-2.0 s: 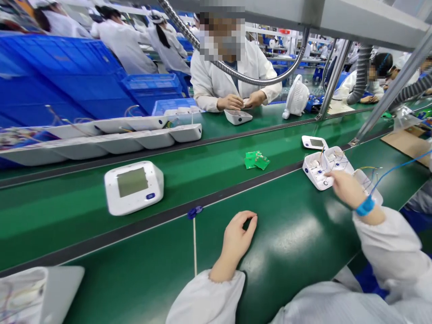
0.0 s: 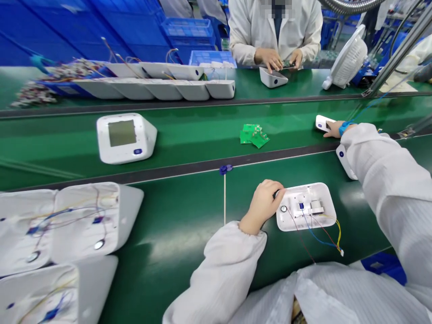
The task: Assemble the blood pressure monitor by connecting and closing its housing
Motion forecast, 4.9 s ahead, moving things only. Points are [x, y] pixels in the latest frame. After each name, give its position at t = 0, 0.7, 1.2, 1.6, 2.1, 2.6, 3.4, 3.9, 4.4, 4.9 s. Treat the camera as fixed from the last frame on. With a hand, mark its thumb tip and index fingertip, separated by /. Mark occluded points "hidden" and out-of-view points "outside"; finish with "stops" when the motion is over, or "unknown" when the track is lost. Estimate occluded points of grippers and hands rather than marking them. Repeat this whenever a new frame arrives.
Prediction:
white monitor front panel with display and circuit board: [326, 124] [293, 204] [249, 204] [268, 206] [273, 207] [272, 207] [275, 206] [278, 206] stops
left hand: [285, 189]/[285, 193] [278, 210]/[296, 203] [245, 213]/[271, 177] [266, 224]/[287, 196] [269, 234]/[288, 199] [272, 238]/[288, 202] [278, 236]/[289, 197] [279, 232]/[287, 199] [283, 233]/[289, 200] [282, 230]/[290, 201]
right hand: [323, 136]/[327, 126] [310, 188]/[311, 196] [308, 250]/[291, 251] [291, 225]/[281, 227] [277, 221]/[278, 226] [280, 218]/[282, 222] [279, 218]/[284, 221] [280, 220]/[285, 222] [280, 219]/[284, 223] [282, 211]/[286, 212]

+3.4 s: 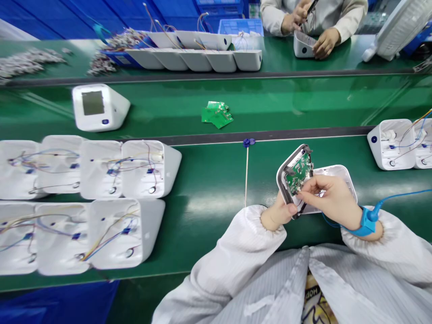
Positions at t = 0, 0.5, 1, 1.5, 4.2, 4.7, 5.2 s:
left hand: [295, 208]/[308, 176] [297, 205]/[306, 178] [300, 206]/[308, 179] [300, 203]/[309, 180] [292, 188]/[306, 172] [305, 204]/[309, 177] [303, 206]/[307, 182]
right hand: [298, 193]/[302, 196] [298, 195]/[303, 197] [298, 194]/[302, 198] [301, 187]/[305, 189] [344, 225]/[339, 226] [319, 181]/[317, 186] [322, 172]/[323, 162]

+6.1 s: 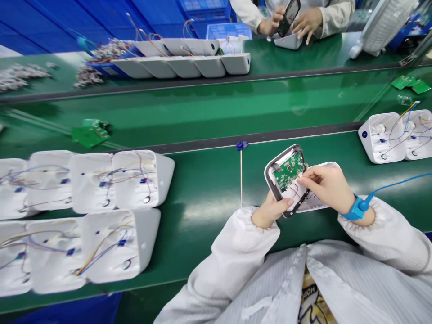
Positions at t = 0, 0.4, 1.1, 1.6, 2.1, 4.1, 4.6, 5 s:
white monitor front panel with display and circuit board: [288, 181] [288, 181] [296, 184] [306, 182] [305, 174] hidden hidden [293, 172]
right hand: [299, 178]/[302, 184] [298, 179]/[303, 186] [301, 183]/[295, 168] [315, 182]/[318, 185] [302, 180]/[297, 183] [300, 169]/[303, 176] [297, 168]/[303, 174] [300, 171]/[304, 174]

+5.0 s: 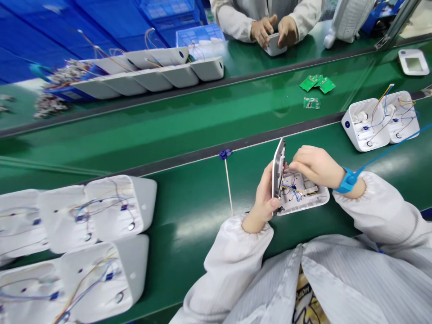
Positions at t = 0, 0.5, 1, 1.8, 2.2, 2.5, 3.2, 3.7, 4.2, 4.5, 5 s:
white monitor front panel with display and circuit board: [278, 174] [282, 174] [285, 174] [286, 175] stops
left hand: [274, 203]/[278, 166] [283, 206]/[282, 161] [286, 208]/[280, 159] [290, 210]/[280, 160] stops
right hand: [285, 172]/[291, 174] [291, 183]/[291, 184] [295, 184]/[294, 185] [296, 182]/[292, 186] [299, 182]/[297, 187] [299, 182]/[298, 187] [293, 190]/[299, 192] [297, 190]/[296, 196] [297, 183]/[292, 188] [297, 187]/[295, 189] [296, 179]/[295, 182]

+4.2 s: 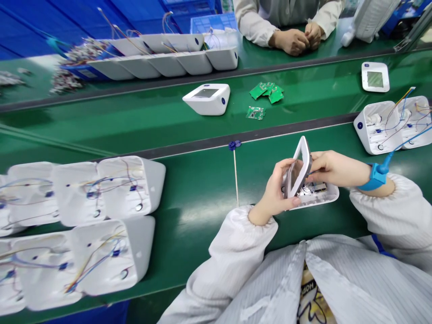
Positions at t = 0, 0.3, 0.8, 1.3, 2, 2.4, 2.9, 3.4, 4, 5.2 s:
white monitor base housing with wires: [315, 191] [315, 191] [315, 191] [315, 191] [315, 191] [315, 191] [315, 191] [315, 191] [315, 191] [314, 180]
white monitor front panel with display and circuit board: [298, 169] [299, 169] [300, 170] [298, 170] [299, 169] [300, 169] [299, 169] [314, 171] [315, 183] [299, 179]
left hand: [301, 207]/[296, 161] [301, 208]/[296, 161] [302, 208]/[294, 161] [301, 208]/[295, 162] [302, 208]/[297, 162] [302, 208]/[298, 161] [303, 206]/[296, 161] [317, 201]/[306, 165] [310, 210]/[317, 173] [300, 174]/[278, 148]
right hand: [307, 180]/[301, 183] [306, 184]/[303, 185] [305, 176]/[304, 179] [309, 179]/[305, 183] [309, 176]/[306, 180] [309, 176]/[305, 180] [301, 180]/[304, 183] [304, 173]/[305, 169] [327, 160]/[318, 161] [311, 184]/[303, 160]

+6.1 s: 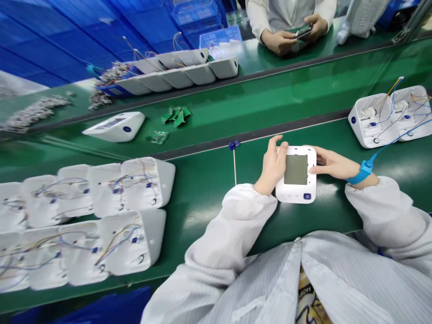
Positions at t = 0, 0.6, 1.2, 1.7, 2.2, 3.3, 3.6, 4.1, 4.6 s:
white monitor base housing with wires: [299, 182] [308, 178] [319, 195] [314, 196] [316, 195] [320, 194] [318, 193] [321, 183] [305, 157]
white monitor front panel with display and circuit board: [296, 174] [309, 172] [321, 185] [317, 186] [317, 186] [323, 183] [321, 183] [320, 175] [310, 177]
left hand: [287, 142]/[282, 138] [297, 146]/[290, 142] [332, 214]/[314, 161] [333, 209]/[329, 165] [334, 209]/[331, 166] [322, 202]/[313, 169] [321, 205]/[312, 171] [322, 206]/[306, 159] [311, 193]/[284, 159]
right hand: [308, 173]/[298, 151] [308, 138]/[314, 152] [331, 176]/[346, 178] [317, 208]/[295, 189] [318, 213]/[298, 191] [302, 186]/[290, 164] [304, 196]/[282, 169] [292, 142]/[287, 131] [323, 184]/[329, 148]

